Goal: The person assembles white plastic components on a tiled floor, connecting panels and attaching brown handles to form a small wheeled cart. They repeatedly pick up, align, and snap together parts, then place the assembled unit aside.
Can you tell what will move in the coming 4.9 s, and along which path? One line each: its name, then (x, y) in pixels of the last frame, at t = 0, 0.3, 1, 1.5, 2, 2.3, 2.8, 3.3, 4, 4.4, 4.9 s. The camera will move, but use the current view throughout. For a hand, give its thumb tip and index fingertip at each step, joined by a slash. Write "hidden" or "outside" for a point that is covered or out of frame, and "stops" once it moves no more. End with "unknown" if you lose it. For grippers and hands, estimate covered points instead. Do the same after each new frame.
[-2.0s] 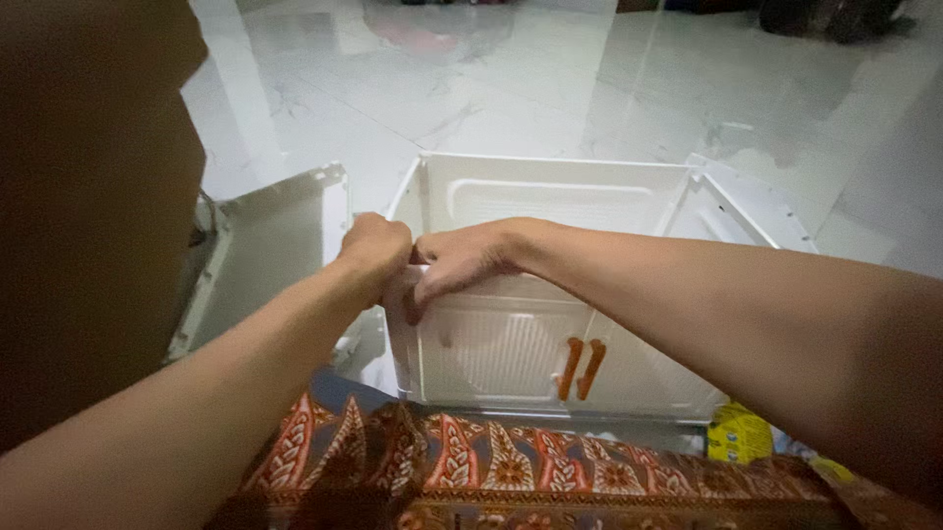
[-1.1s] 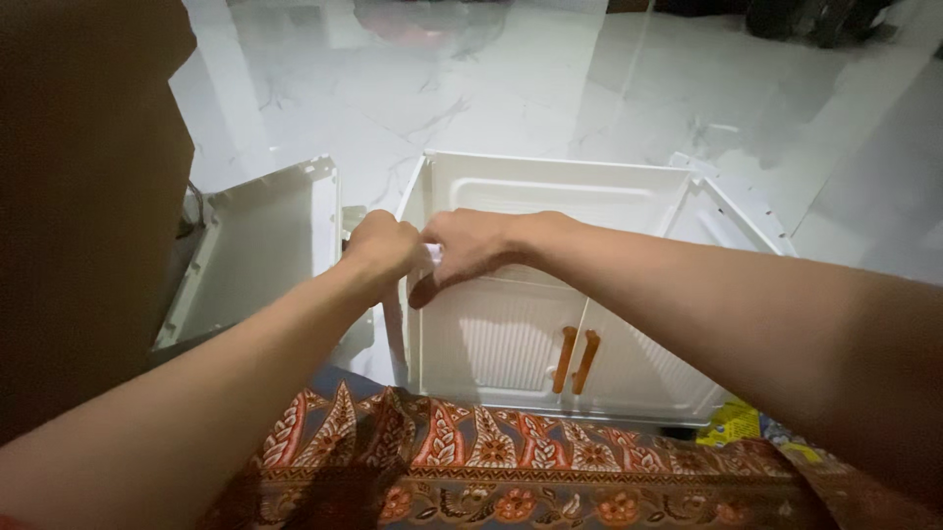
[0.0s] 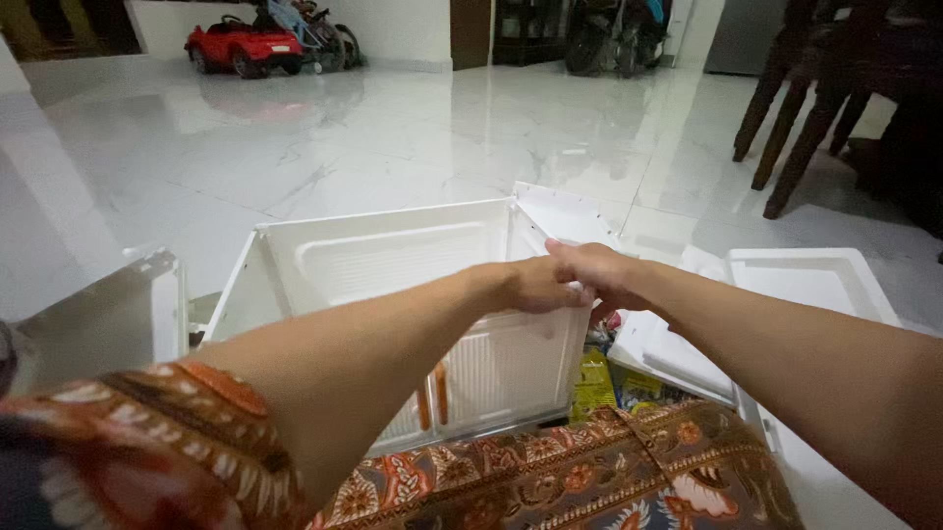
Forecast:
white double-door panel with orange handles: (439, 380) (439, 381) (434, 388) (431, 388) (427, 395) (417, 388) (418, 380) (418, 382) (390, 376) stops
white side panel with brown latch: (533, 246) (538, 246) (535, 251) (528, 245) (520, 253) (518, 256) (520, 252) (523, 253) (531, 301) (529, 305) (484, 318)
left hand: (590, 297)/(592, 295) (589, 299)/(588, 301) (579, 300)/(574, 306) (577, 309)/(571, 300) (568, 301)/(534, 306) (564, 300)/(549, 306) (561, 300)/(555, 296) (559, 298)/(547, 296) (448, 329)/(441, 291) (416, 303)/(409, 295) (392, 335)/(379, 309)
right hand: (551, 240)/(560, 266) (556, 243)/(558, 261) (558, 246)/(565, 267) (551, 261)/(551, 244) (534, 254)/(548, 267) (545, 261)/(568, 284) (551, 261)/(563, 286) (550, 263)/(566, 288) (538, 265)/(555, 288) (515, 268)/(542, 267) (435, 364)/(422, 308)

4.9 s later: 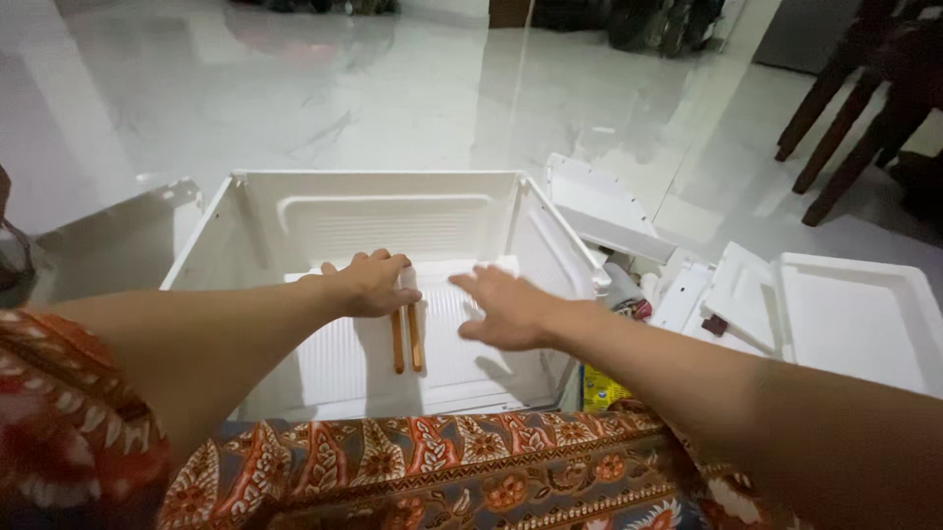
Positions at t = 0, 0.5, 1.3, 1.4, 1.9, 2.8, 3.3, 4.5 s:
white double-door panel with orange handles: (407, 333) (409, 358) (416, 355) stops
long white ribbed panel: (383, 219) (383, 219) (383, 219) (383, 219) (355, 229) (353, 237) (351, 237) (321, 240)
white side panel with brown latch: (221, 258) (221, 258) (221, 258) (183, 289) (196, 289) (202, 298) (190, 311) (206, 308)
left hand: (416, 298)/(404, 269) (429, 328)/(411, 306) (274, 165)/(277, 143) (254, 167)/(253, 152) (267, 175)/(254, 184) (250, 178)/(250, 191) (259, 186)/(246, 201) (234, 197)/(230, 202)
right hand: (461, 334)/(452, 274) (427, 401)/(419, 352) (364, 249)/(367, 227) (335, 215)/(336, 185) (288, 205)/(283, 159) (286, 183)/(264, 180) (292, 224)/(288, 206) (272, 225)/(263, 224)

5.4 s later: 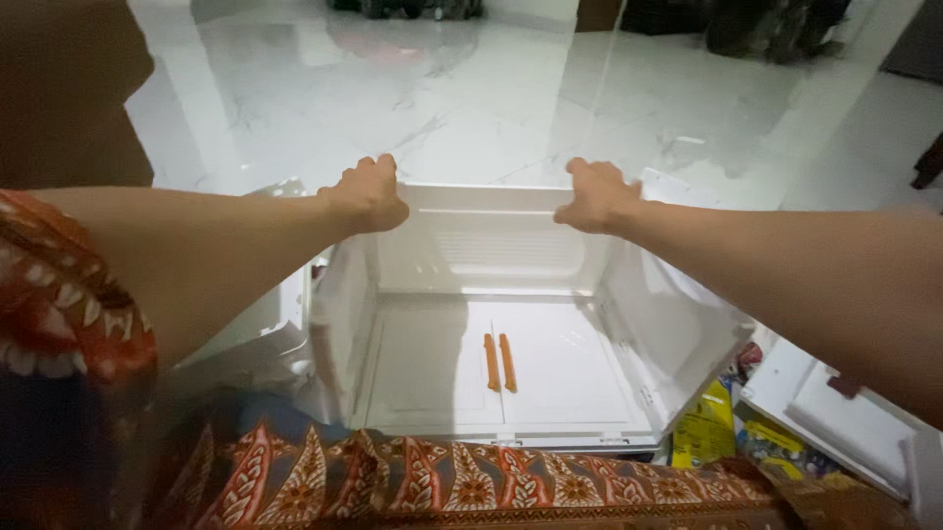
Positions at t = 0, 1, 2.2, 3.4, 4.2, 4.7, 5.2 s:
long white ribbed panel: (492, 241) (522, 251) (570, 257) (520, 311) (483, 352) stops
white side panel with brown latch: (670, 317) (678, 314) (679, 310) (650, 294) (626, 346) (568, 331) (565, 349)
left hand: (389, 207)/(382, 176) (626, 203)/(611, 194) (632, 204)/(612, 213) (504, 353)/(536, 307) (470, 409)/(469, 363) (438, 426)/(435, 381) (423, 364)/(448, 333)
right hand: (561, 219)/(574, 171) (647, 226)/(644, 220) (648, 223)/(644, 215) (631, 216)/(638, 204) (586, 307)/(567, 269) (513, 379)/(527, 324) (544, 424)/(540, 357)

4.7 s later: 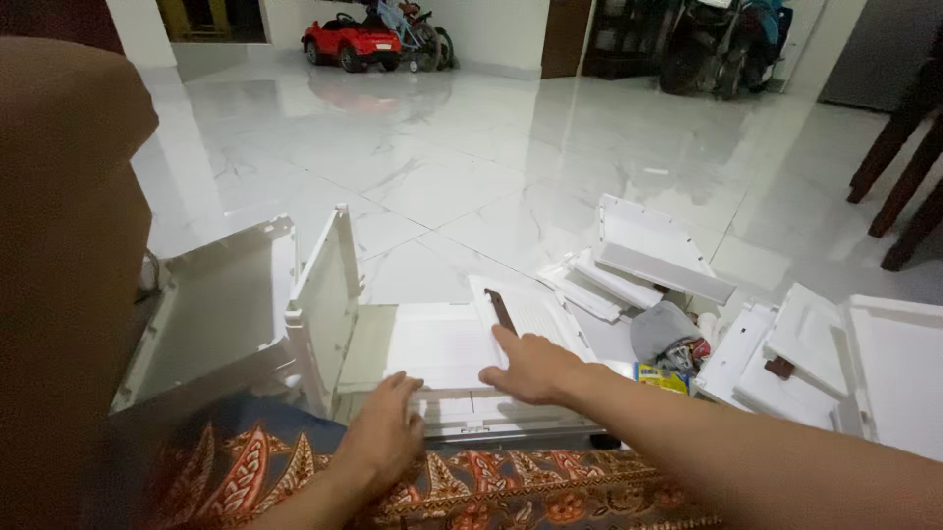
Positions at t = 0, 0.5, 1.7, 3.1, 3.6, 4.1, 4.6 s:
white side panel with brown latch: (327, 309) (327, 309) (392, 315) (410, 343) (413, 331) (413, 321) (356, 415)
white side panel with brown latch: (530, 327) (533, 347) (543, 333) stops
left hand: (423, 421)/(420, 383) (407, 357)/(428, 330) (465, 344)/(435, 321) (353, 401)/(362, 399) (346, 390)/(367, 380) (338, 339)/(349, 354) (224, 309)/(232, 331)
right hand: (488, 377)/(501, 331) (520, 421)/(515, 362) (430, 295)/(448, 323) (476, 364)/(470, 354) (480, 357)/(475, 340) (488, 342)/(480, 337) (472, 385)/(447, 378)

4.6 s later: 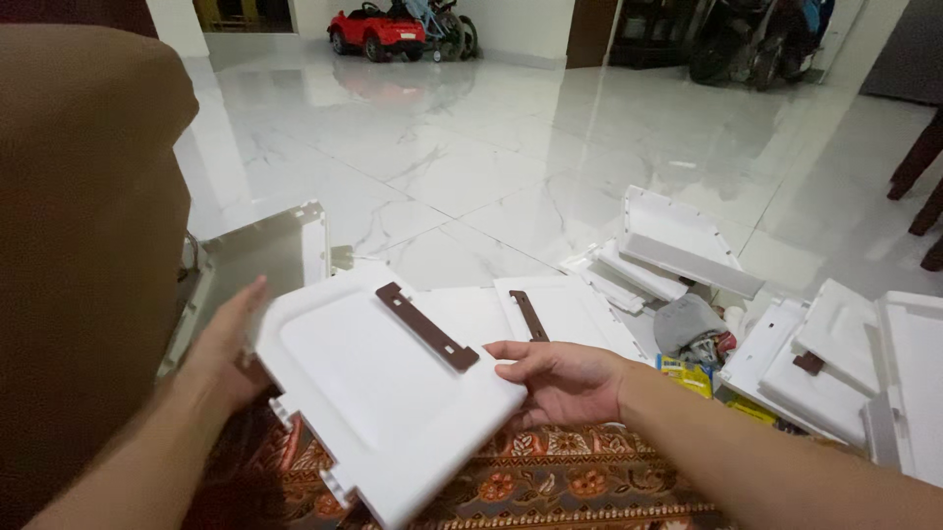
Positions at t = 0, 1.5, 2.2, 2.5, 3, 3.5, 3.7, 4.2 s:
white side panel with brown latch: (386, 390) (314, 403) stops
white side panel with brown latch: (567, 315) (569, 329) (577, 314) (574, 288) (435, 295) (367, 390) (341, 424) (335, 447)
left hand: (261, 286)/(266, 309) (518, 346)/(511, 344) (542, 333)/(532, 347) (534, 311)/(533, 328) (315, 224)/(334, 260) (255, 350)/(224, 383) (240, 365)/(209, 380) (308, 350)/(280, 352)
right hand: (499, 365)/(473, 359) (613, 354)/(600, 380) (607, 337)/(601, 343) (608, 323)/(601, 325) (547, 316)/(531, 319) (496, 343)/(478, 361) (483, 374)/(478, 396) (473, 401)/(494, 412)

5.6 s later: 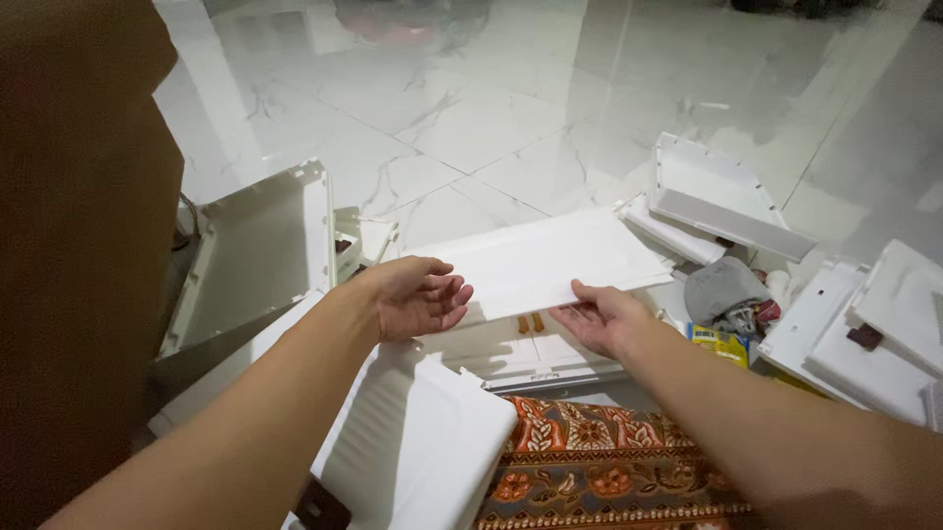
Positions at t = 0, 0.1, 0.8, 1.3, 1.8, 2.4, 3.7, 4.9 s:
white double-door panel with orange handles: (530, 336) (530, 336) (530, 336) (530, 336) (530, 336) (530, 336) (506, 316) (532, 241)
long white ribbed panel: (528, 268) (533, 254) (400, 293) (361, 359) (322, 394) (295, 413) stops
left hand: (444, 268)/(455, 281) (446, 260)/(458, 270) (390, 154)/(361, 174) (274, 246)/(246, 251) (236, 310)/(188, 293) (384, 244)/(354, 212) (437, 313)/(434, 343) (337, 274)/(354, 268)
right hand: (579, 283)/(569, 289) (582, 267)/(573, 272) (531, 196)/(513, 211) (467, 277)/(460, 272) (426, 339)/(419, 316) (494, 314)/(489, 315) (512, 322)/(513, 317) (539, 242)/(537, 236)

